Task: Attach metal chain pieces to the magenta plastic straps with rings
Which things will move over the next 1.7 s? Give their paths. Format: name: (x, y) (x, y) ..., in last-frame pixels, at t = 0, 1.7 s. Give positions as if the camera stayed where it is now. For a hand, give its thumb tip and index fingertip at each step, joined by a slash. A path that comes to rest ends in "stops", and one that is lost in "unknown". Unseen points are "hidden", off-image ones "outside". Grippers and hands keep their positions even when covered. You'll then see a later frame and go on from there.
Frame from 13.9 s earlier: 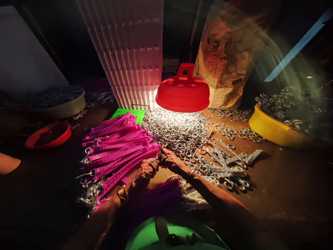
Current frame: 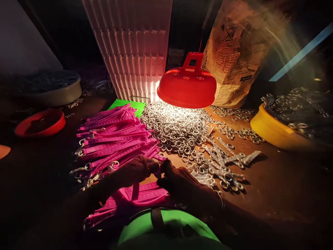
magenta strap with ring: (136, 187) (127, 198)
small metal chain piece: (160, 169) (160, 204)
left hand: (161, 164)/(152, 173) (165, 218)/(158, 234)
right hand: (161, 181)/(160, 171) (165, 236)/(165, 228)

